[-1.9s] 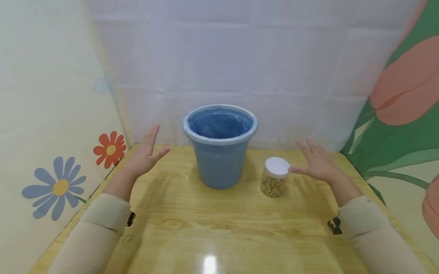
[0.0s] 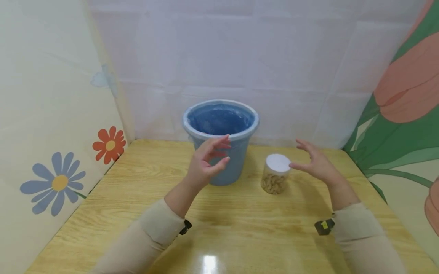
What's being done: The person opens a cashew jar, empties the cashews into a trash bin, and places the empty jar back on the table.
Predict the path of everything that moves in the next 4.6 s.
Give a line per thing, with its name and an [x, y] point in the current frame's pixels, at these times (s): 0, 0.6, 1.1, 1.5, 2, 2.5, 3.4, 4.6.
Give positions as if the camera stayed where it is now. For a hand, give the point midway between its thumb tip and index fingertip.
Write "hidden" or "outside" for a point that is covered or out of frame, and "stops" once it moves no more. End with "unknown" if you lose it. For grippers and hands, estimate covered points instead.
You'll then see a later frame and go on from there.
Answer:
left hand: [221, 149] [252, 165] [264, 165] [264, 162] [264, 159] [264, 163] [265, 170] [266, 163]
right hand: [286, 151] [286, 154] [285, 155] [284, 158] [278, 163] [273, 167] [272, 172] [272, 164]

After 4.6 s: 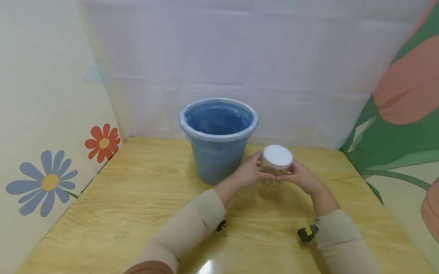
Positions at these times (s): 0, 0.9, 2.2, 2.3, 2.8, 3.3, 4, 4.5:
clear plastic cashew jar: [274, 170] [261, 177] [261, 189] [261, 189] [259, 187] [261, 186] [263, 178] [264, 176]
white round jar lid: [278, 156] [265, 161] [262, 169] [262, 170] [261, 168] [263, 166] [265, 159] [267, 157]
left hand: [264, 164] [253, 169] [252, 167] [253, 168] [255, 168] [256, 167] [260, 160] [260, 157]
right hand: [271, 165] [258, 173] [256, 183] [256, 183] [255, 180] [256, 179] [256, 172] [257, 168]

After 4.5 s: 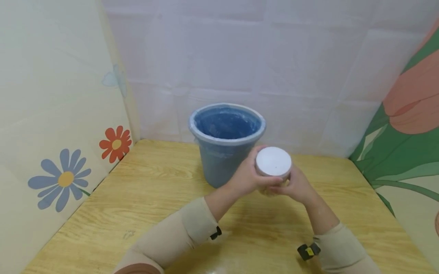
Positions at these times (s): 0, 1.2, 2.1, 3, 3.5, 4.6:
clear plastic cashew jar: [270, 180] [269, 196] [269, 177] [273, 183] [271, 192] [272, 177]
white round jar lid: [274, 161] [270, 175] [272, 159] [277, 163] [275, 172] [276, 158]
left hand: [267, 162] [260, 171] [263, 157] [261, 157] [262, 167] [267, 158]
right hand: [264, 173] [264, 189] [262, 172] [267, 175] [266, 185] [265, 169]

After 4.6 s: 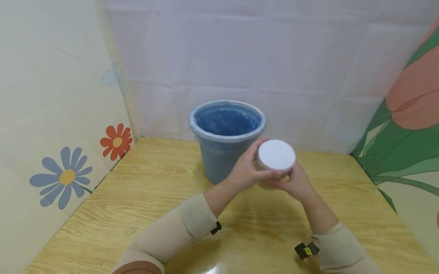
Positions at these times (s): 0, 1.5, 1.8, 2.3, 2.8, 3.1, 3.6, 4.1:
clear plastic cashew jar: [273, 174] [271, 188] [272, 185] [272, 176] [271, 172] [273, 173] [271, 183] [269, 184]
white round jar lid: [276, 155] [274, 166] [275, 164] [275, 156] [274, 152] [276, 153] [273, 161] [271, 162]
left hand: [267, 155] [262, 162] [262, 161] [263, 155] [262, 151] [259, 152] [259, 156] [260, 158]
right hand: [266, 166] [265, 180] [266, 177] [265, 168] [264, 164] [266, 165] [265, 175] [264, 176]

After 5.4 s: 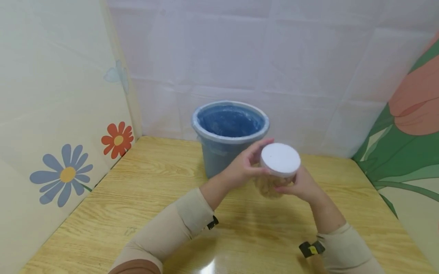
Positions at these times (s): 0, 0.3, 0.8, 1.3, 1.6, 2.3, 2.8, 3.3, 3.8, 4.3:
white round jar lid: [281, 158] [279, 165] [277, 165] [277, 156] [276, 154] [272, 163] [271, 163] [270, 162] [269, 161] [265, 160]
left hand: [266, 154] [263, 156] [265, 160] [265, 155] [265, 153] [261, 159] [261, 161] [259, 160] [259, 161] [255, 159]
right hand: [269, 171] [268, 178] [266, 178] [266, 170] [265, 168] [263, 176] [263, 177] [261, 175] stops

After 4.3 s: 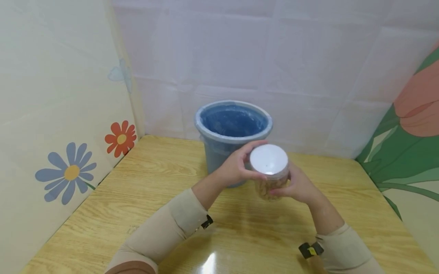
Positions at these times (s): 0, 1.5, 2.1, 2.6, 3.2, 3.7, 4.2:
clear plastic cashew jar: [271, 181] [291, 163] stops
white round jar lid: [268, 160] [257, 184] [253, 194] [246, 203] stops
left hand: [258, 159] [248, 184] [245, 193] [240, 201] [236, 204] [235, 203] [238, 196]
right hand: [263, 174] [284, 162] stops

